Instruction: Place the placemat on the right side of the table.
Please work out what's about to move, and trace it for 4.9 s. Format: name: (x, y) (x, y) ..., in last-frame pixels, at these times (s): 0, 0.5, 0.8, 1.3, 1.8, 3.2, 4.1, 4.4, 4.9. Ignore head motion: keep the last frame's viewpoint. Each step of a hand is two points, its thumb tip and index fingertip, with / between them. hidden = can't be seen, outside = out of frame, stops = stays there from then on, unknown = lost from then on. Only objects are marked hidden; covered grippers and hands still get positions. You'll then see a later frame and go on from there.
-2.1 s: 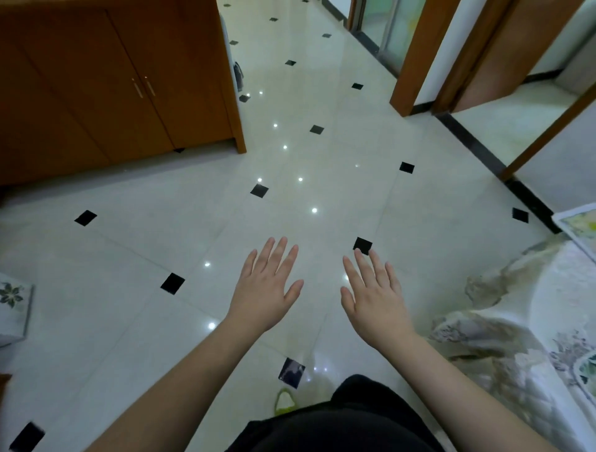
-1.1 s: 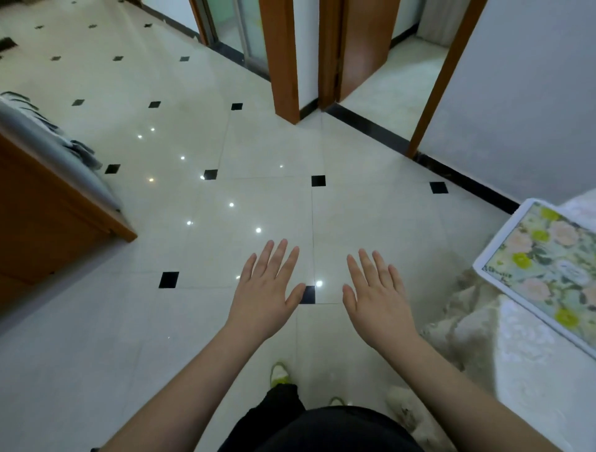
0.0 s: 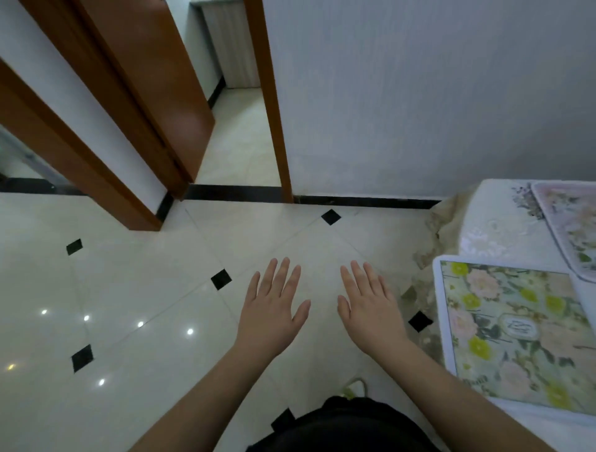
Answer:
green placemat with yellow and pink flowers: (519, 329) (519, 329) (519, 329) (519, 329) (519, 329) (524, 313) (485, 345) (426, 436) outside
left hand: (306, 299)/(294, 269) (402, 237)/(398, 215) (442, 224)/(444, 212) (497, 263)/(512, 259) (536, 309)/(556, 314) (508, 260)/(533, 251) (496, 289)/(548, 289) (485, 372)/(545, 393) outside
right hand: (343, 296)/(349, 273) (440, 253)/(447, 243) (476, 248)/(493, 240) (498, 299)/(522, 309) (533, 352)/(556, 369) (547, 367)/outside (465, 416)/outside outside outside

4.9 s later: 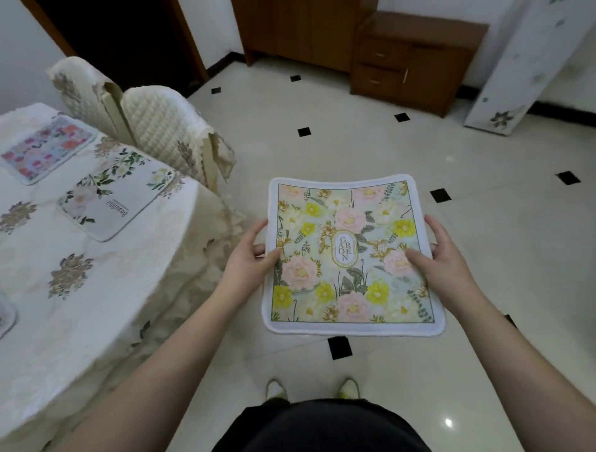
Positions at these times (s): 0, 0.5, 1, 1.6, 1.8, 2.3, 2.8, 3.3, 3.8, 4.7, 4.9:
green placemat with yellow and pink flowers: (346, 250) (359, 223) (298, 161) (305, 114) (311, 97) (283, 67) (243, 45) (232, 30) (203, 24) (132, 22) (122, 19)
left hand: (279, 249)/(266, 219) (300, 218)/(291, 191) (249, 167)/(241, 149) (262, 118)/(255, 105) (269, 101)/(261, 90) (247, 77)/(237, 68) (208, 54)/(201, 46) (203, 39)/(195, 34) (177, 33)/(168, 31) (109, 33)/(98, 33) (100, 30)/(88, 29)
right hand: (407, 251)/(424, 214) (416, 227)/(430, 193) (344, 155)/(352, 127) (343, 109)/(348, 88) (347, 91)/(350, 74) (312, 58)/(311, 42) (270, 35)/(269, 20) (255, 20)/(253, 10) (223, 15)/(218, 5) (149, 13)/(142, 5) (139, 11)/(132, 4)

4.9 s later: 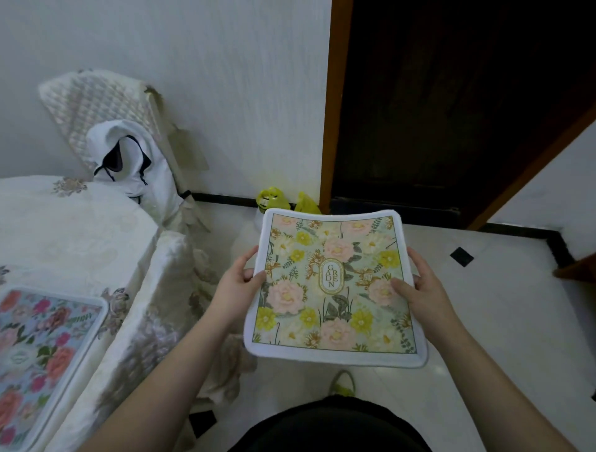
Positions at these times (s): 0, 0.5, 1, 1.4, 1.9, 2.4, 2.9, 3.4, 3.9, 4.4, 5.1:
green placemat with yellow and pink flowers: (332, 278) (320, 216) (261, 163) (242, 140) (215, 118) (156, 134) (111, 142) (61, 145) (41, 174) (58, 208) (39, 215)
left hand: (265, 272)/(258, 245) (262, 215)/(254, 194) (208, 166)/(200, 151) (197, 148)/(188, 135) (175, 123)/(158, 116) (117, 152)/(99, 149) (73, 165)/(52, 165) (40, 170)/(9, 181) (49, 196)/(27, 209) (86, 220)/(73, 237) (74, 223)/(71, 231)
right hand: (392, 280)/(402, 248) (369, 205)/(371, 178) (299, 146)/(302, 125) (274, 122)/(271, 102) (242, 98)/(237, 85) (176, 106)/(166, 96) (127, 111)/(112, 99) (68, 114)/(46, 104) (26, 140)/outside (24, 180)/(6, 187) outside

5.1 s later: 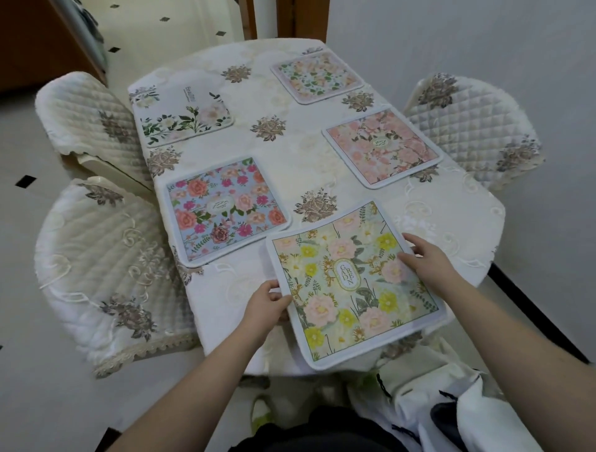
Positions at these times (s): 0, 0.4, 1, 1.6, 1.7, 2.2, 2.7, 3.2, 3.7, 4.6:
green placemat with yellow and pink flowers: (347, 275) (371, 258) stops
left hand: (290, 295)/(285, 287) (317, 284)/(316, 279) (321, 284)/(313, 272) (326, 240)/(322, 229) (331, 235)/(325, 218) (332, 241)/(323, 222) (332, 240)/(324, 221) (334, 239)/(326, 218) (332, 239)/(325, 219) (337, 243)/(334, 222)
right hand: (400, 252)/(400, 234) (417, 234)/(418, 224) (421, 239)/(420, 231) (371, 229)/(362, 220) (358, 228)/(350, 217) (335, 239)/(330, 224) (336, 232)/(334, 213) (365, 220)/(371, 200) (399, 222)/(411, 210) (378, 259)/(393, 242)

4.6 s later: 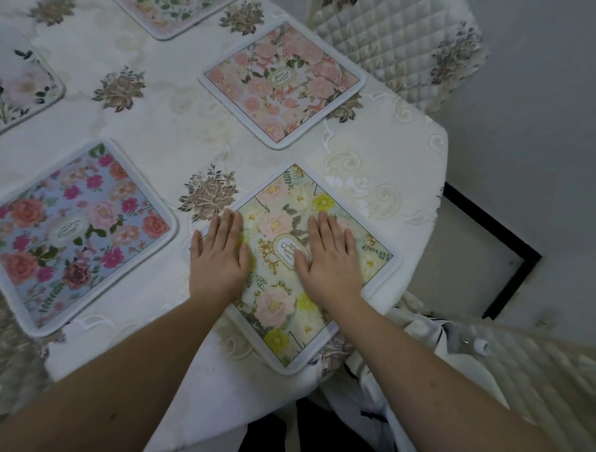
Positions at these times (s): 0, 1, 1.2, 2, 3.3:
left hand: (243, 241)/(234, 212) (324, 278)/(318, 243) (330, 290)/(327, 257) (233, 265)/(225, 229) (216, 274)/(212, 241)
right hand: (300, 249)/(316, 218) (352, 252)/(371, 228) (353, 252)/(371, 228) (352, 253)/(370, 230) (340, 305)/(361, 276)

